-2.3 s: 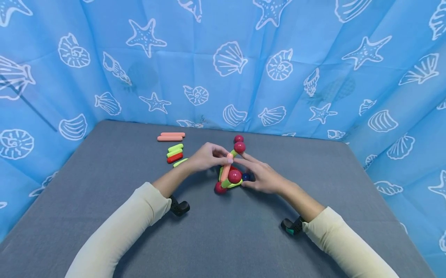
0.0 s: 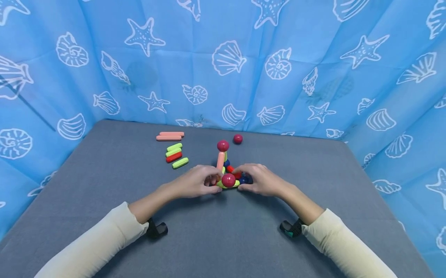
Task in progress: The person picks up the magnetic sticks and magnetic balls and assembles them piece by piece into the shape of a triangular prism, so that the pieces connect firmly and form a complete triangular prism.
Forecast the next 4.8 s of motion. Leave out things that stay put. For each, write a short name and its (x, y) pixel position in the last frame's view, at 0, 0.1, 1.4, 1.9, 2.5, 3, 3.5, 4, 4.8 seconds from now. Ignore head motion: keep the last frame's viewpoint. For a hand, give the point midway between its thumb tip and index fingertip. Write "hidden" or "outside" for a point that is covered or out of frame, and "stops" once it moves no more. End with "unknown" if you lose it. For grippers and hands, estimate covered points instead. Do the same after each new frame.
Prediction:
long pink magnetic stick: (220, 162) (220, 162) (220, 162) (220, 162) hidden hidden hidden (230, 158) (228, 158)
short lime magnetic stick: (180, 163) (180, 163) (191, 160) (217, 155) (223, 156) (223, 156) (222, 156) (232, 147) (231, 148)
left hand: (226, 186) (225, 186) (196, 157) (219, 150) (226, 152) (228, 164) (224, 174) (219, 161) (213, 160)
right hand: (240, 181) (240, 182) (242, 181) (241, 181) (241, 181) (242, 181) (241, 182) (239, 185) (242, 167)

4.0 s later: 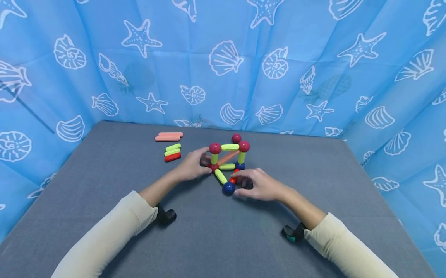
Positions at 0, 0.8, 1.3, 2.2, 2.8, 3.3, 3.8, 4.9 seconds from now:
short red magnetic stick: (173, 157) (173, 157) (172, 157) (216, 175) (225, 179) stops
left hand: (218, 161) (212, 160) (176, 157) (217, 171) (232, 181) (213, 166) (219, 163) (218, 163)
right hand: (238, 185) (240, 166) (241, 167) (241, 167) (241, 166) (240, 167) (248, 148) (245, 135)

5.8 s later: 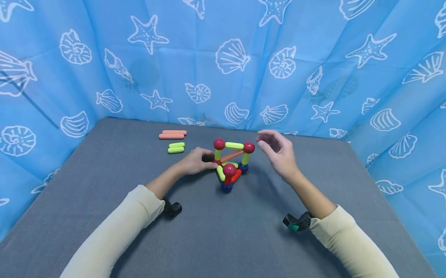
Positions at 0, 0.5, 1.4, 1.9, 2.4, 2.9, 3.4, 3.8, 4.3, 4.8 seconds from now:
long pink magnetic stick: (171, 137) (171, 137) (171, 137) (172, 137) (192, 141) (216, 165) (221, 166) (223, 164) stops
left hand: (222, 162) (222, 162) (165, 131) (169, 135) (187, 129) (211, 149) (221, 148) (224, 149) (189, 145) (175, 151)
right hand: (260, 142) (247, 164) stops

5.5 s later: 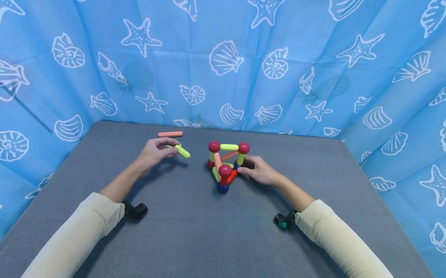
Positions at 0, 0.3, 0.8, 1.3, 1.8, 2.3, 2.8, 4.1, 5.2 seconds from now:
short lime magnetic stick: (229, 147) (229, 147) (229, 147) (229, 147) (230, 147) (238, 148) (242, 151) stops
short red magnetic stick: (224, 181) (224, 181) (224, 181) (224, 181) (224, 181) (212, 167) (213, 160) stops
red magnetic ball: (225, 171) (225, 171) (225, 171) (225, 171) (226, 170) (213, 157) (213, 150) stops
long pink magnetic stick: (217, 161) (217, 161) (217, 161) (217, 164) (217, 166) (224, 153) stops
short lime magnetic stick: (183, 151) (203, 155) (217, 160) (220, 158) (219, 157) (222, 147) (227, 145) stops
left hand: (183, 148) (200, 146) (213, 149) (217, 150) (219, 171) (219, 164) (216, 160) (171, 141) (174, 135)
right hand: (240, 166) (240, 166) (240, 166) (240, 166) (240, 166) (247, 175) (242, 161) (238, 160) (238, 159)

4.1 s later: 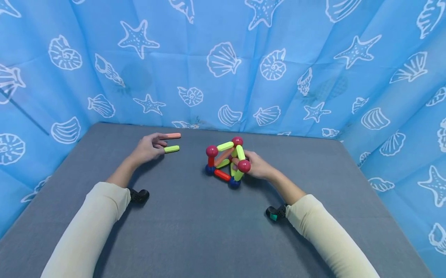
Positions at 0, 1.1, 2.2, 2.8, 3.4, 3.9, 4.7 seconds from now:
long pink magnetic stick: (170, 136) (175, 137) (217, 172) (222, 169) stops
short lime magnetic stick: (171, 148) (171, 148) (171, 148) (171, 148) (171, 148) (171, 148) (189, 140)
left hand: (169, 143) (172, 137) (212, 169) (219, 167) (211, 166) (173, 146) (188, 138)

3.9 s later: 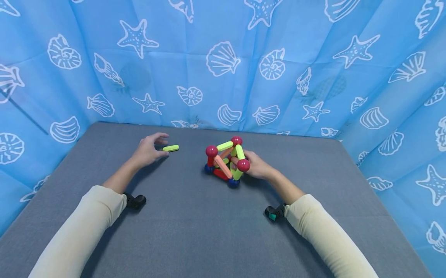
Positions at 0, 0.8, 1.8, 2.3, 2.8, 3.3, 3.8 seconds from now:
short lime magnetic stick: (171, 148) (188, 140) (226, 158) stops
left hand: (173, 145) (188, 137) (226, 153) (240, 164) (249, 167) (238, 164) (236, 163)

